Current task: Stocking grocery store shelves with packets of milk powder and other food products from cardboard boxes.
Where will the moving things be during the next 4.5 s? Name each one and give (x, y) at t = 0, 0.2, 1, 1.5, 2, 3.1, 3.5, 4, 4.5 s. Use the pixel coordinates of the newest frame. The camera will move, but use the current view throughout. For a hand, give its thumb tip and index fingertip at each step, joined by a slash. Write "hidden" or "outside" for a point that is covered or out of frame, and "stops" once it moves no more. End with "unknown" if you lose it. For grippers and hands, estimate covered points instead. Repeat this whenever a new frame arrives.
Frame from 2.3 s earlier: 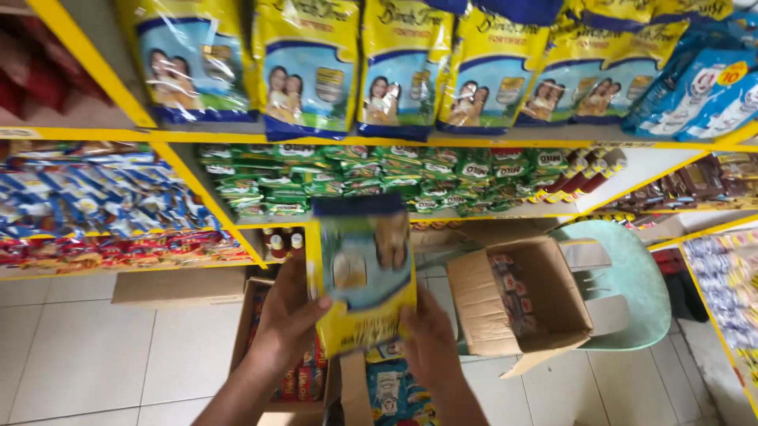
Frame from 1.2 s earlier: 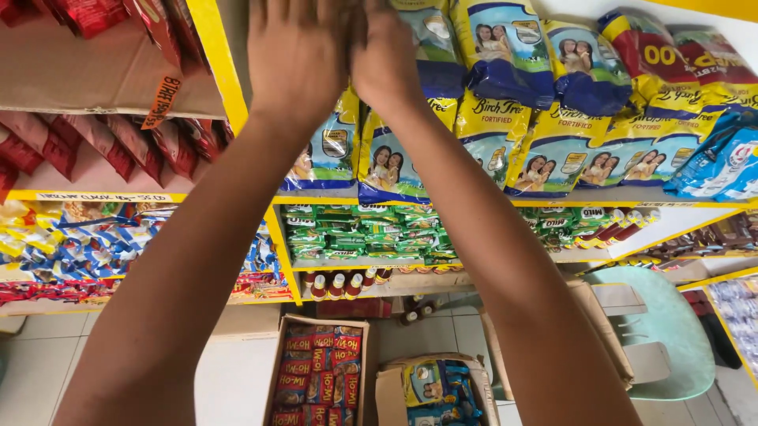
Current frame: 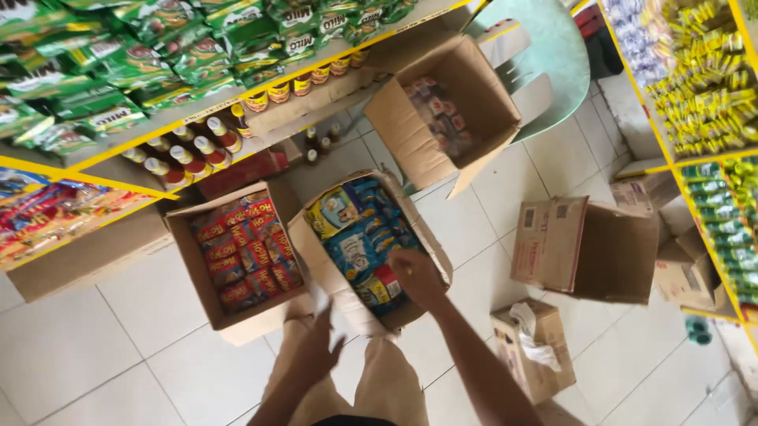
blue Bear Brand milk powder packet: (352, 252) (352, 252) (352, 252) (354, 246) (390, 270) outside outside outside hidden
left hand: (344, 339)/(330, 299) (393, 343)/(383, 313) (379, 282)/(376, 280) (362, 260)/(354, 266) (391, 283)/(382, 279) (528, 36)/outside outside outside (470, 137)/(440, 130)
right hand: (394, 263)/(391, 257) (425, 277)/(423, 270) (403, 279)/(389, 246) (376, 256)/(371, 247) (406, 268)/(405, 260) (566, 16)/outside outside outside (480, 23)/(472, 9)

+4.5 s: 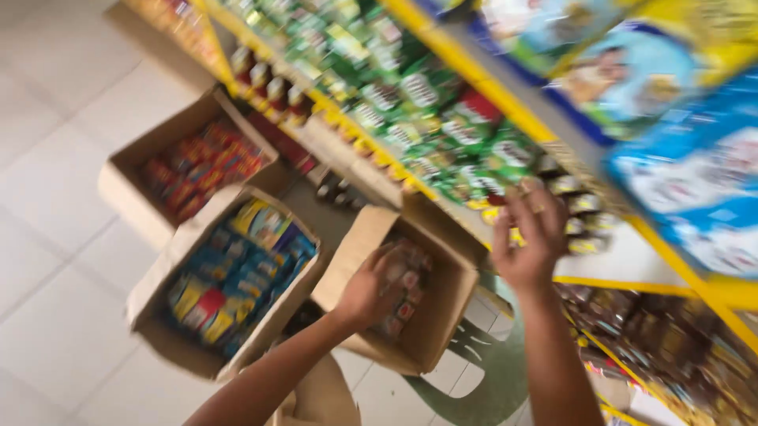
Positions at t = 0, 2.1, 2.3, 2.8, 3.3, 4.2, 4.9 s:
yellow Birch Tree milk powder pouch: (265, 226) (308, 263) (407, 168) outside outside hidden hidden
left hand: (400, 287)/(394, 248) (299, 304)/(285, 272) (373, 212)/(359, 140) outside outside (264, 272)/(256, 263) (287, 295)/(289, 282)
right hand: (504, 212)/(510, 191) (345, 284)/(357, 266) (415, 248)/(463, 204) outside outside (317, 227)/(316, 217) (296, 276)/(291, 273)

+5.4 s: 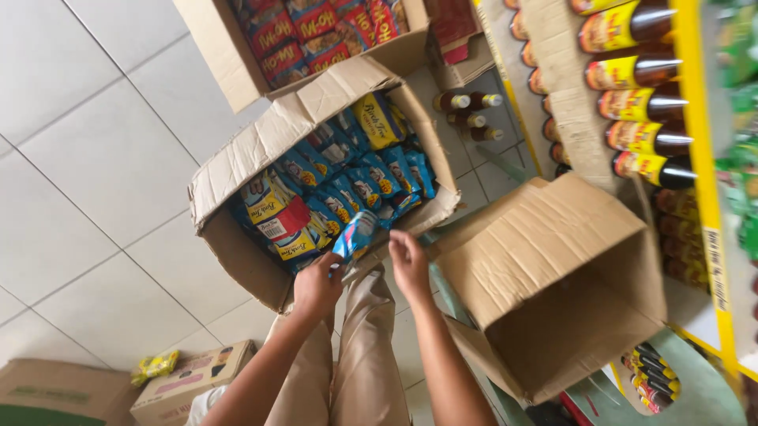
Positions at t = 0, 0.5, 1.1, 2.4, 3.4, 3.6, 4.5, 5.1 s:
blue Bear Brand milk powder packet: (354, 237) (423, 336) outside hidden hidden hidden hidden hidden
blue Bear Brand milk powder packet: hidden hidden hidden hidden hidden hidden (357, 170) (366, 226)
left hand: (343, 269)/(341, 260) (370, 379)/(366, 343) outside unknown
right hand: (390, 243)/(391, 234) (465, 349)/(449, 301) outside unknown

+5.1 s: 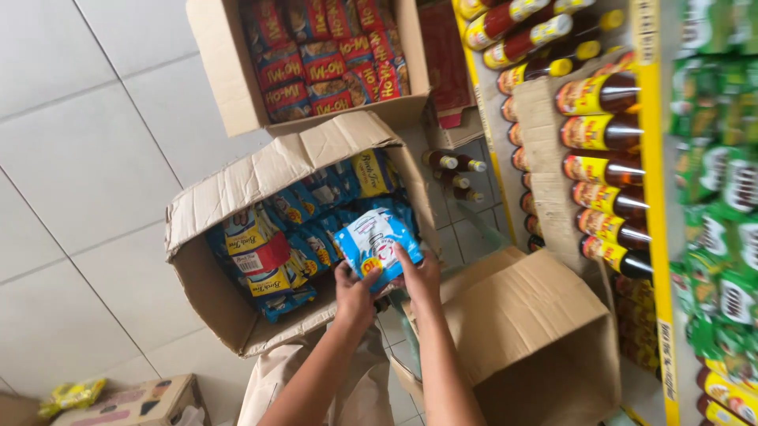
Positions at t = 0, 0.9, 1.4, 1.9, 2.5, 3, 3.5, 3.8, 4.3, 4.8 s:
blue Bear Brand milk powder packet: (378, 246) (559, 399) hidden hidden hidden hidden hidden hidden hidden hidden
blue Bear Brand milk powder packet: hidden hidden hidden hidden hidden hidden (393, 211) (387, 210) (399, 253) (427, 337)
left hand: (375, 270)/(358, 260) outside/(580, 391) unknown
right hand: (393, 248)/(399, 245) outside unknown

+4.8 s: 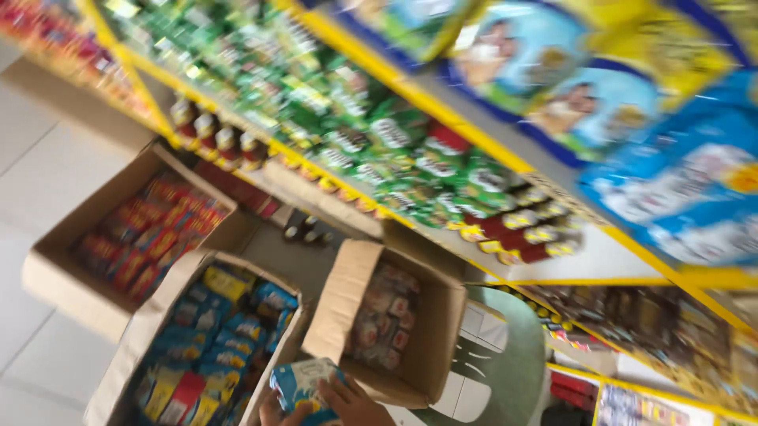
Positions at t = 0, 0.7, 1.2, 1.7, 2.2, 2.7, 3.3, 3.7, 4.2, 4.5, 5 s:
blue Bear Brand milk powder packet: (308, 391) outside outside outside hidden hidden hidden hidden hidden hidden outside
blue Bear Brand milk powder packet: hidden hidden hidden hidden hidden (271, 325) (270, 326) (250, 360) (268, 349) (351, 317) (645, 229)
left hand: (307, 399)/(279, 378) outside outside (730, 99)/outside (299, 302)/(299, 293) (280, 340)/(273, 336) (275, 345)/(276, 339) (255, 370)/(232, 350) (265, 364)/(227, 335) (353, 356)/(320, 315) (568, 286)/(547, 193)
right hand: (331, 417)/(321, 384) outside outside (748, 125)/outside (402, 301)/(392, 286) (287, 319)/(281, 310) (287, 319)/(284, 322) (294, 359)/(290, 356) (316, 356)/(315, 326) (393, 330)/(398, 295) (597, 292)/(629, 254)

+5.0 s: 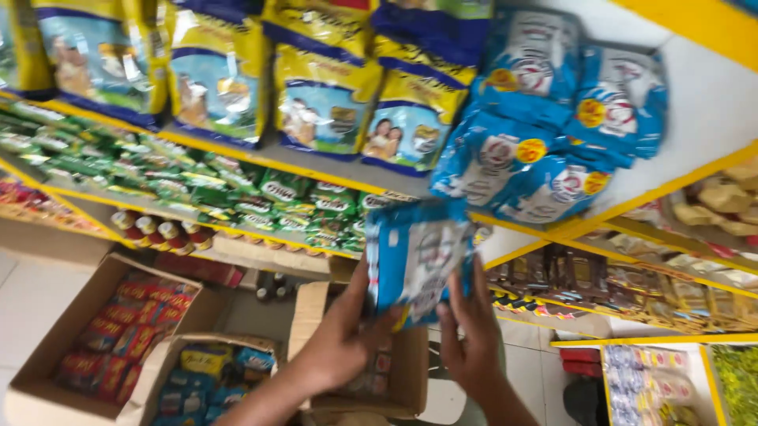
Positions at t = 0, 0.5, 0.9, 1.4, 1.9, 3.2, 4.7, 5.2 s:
blue Bear Brand milk powder packet: (420, 260) (562, 35) (536, 35) (538, 48) stops
blue Bear Brand milk powder packet: (242, 386) (242, 386) (242, 386) (242, 386) (242, 386) (265, 397) (500, 254) (631, 91)
left hand: (401, 313)/(375, 244) (542, 42)/outside (501, 83)/(512, 34) (393, 279)/(414, 238) outside (282, 415)/(286, 409) (471, 300)/(466, 268) (620, 112)/(618, 58)
right hand: (444, 308)/(452, 272) (577, 79)/(593, 30) (543, 68)/(565, 32) (548, 100)/(569, 55) (285, 378)/(274, 361) (255, 403)/(254, 389) (485, 315)/(524, 266) (647, 137)/(669, 76)

